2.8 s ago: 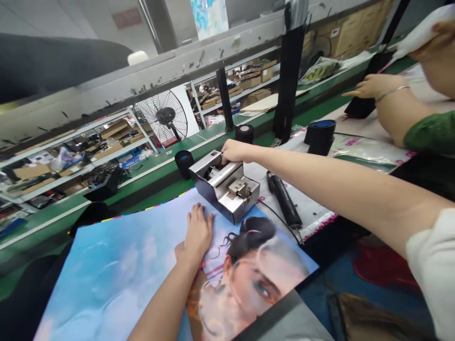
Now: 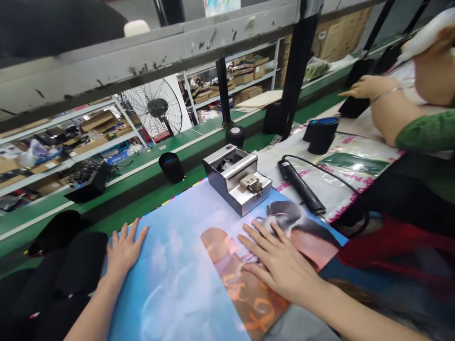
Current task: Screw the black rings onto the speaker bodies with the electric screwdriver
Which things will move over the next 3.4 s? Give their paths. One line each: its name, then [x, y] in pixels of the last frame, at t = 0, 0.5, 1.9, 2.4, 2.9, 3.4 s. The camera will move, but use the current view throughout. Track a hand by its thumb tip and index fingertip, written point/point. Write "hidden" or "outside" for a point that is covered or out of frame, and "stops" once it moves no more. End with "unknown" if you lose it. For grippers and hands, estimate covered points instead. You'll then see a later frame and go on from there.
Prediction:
blue printed poster sheet: [206, 270] [206, 265] [220, 276] [219, 272] [199, 269] [198, 276]
left hand: [142, 228]/[136, 220] [140, 228]/[135, 222] [203, 339]/[205, 287] outside/[201, 287] [234, 303]/[225, 264] [190, 321]/[212, 278]
right hand: [245, 262]/[238, 237] [241, 258]/[235, 235] [262, 292]/[249, 257] [272, 295]/[248, 258] [267, 270]/[252, 245] [260, 266]/[240, 254]

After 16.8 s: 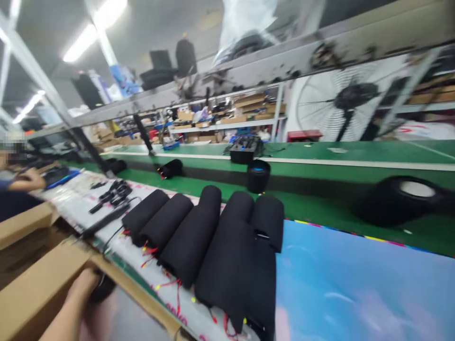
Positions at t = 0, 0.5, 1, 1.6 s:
black plastic ring: hidden hidden [313, 275] outside

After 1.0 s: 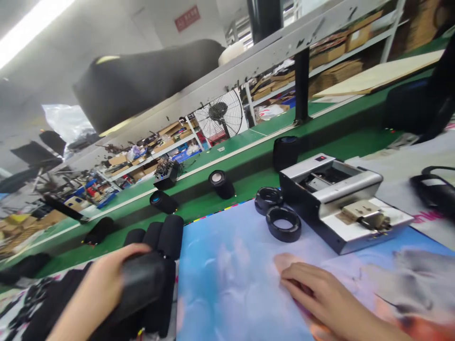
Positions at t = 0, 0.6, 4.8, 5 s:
black plastic ring: [142, 279] [246, 209] stops
left hand: [178, 233]/[173, 234] [246, 192]/[241, 189] unknown
right hand: [284, 275]/[283, 290] [293, 271]/[289, 289] unknown

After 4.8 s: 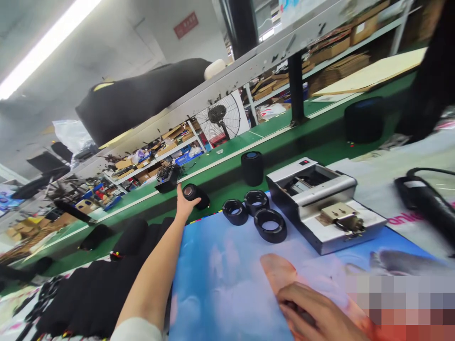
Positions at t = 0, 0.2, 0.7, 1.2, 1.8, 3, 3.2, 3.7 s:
black plastic ring: [270, 225] [270, 225] [270, 225] [270, 225] [270, 225] [270, 234] [273, 245] [270, 246]
black speaker body with silver disc: hidden [186, 193] [249, 274] [255, 289] [244, 289] [242, 288] [237, 280] [228, 281]

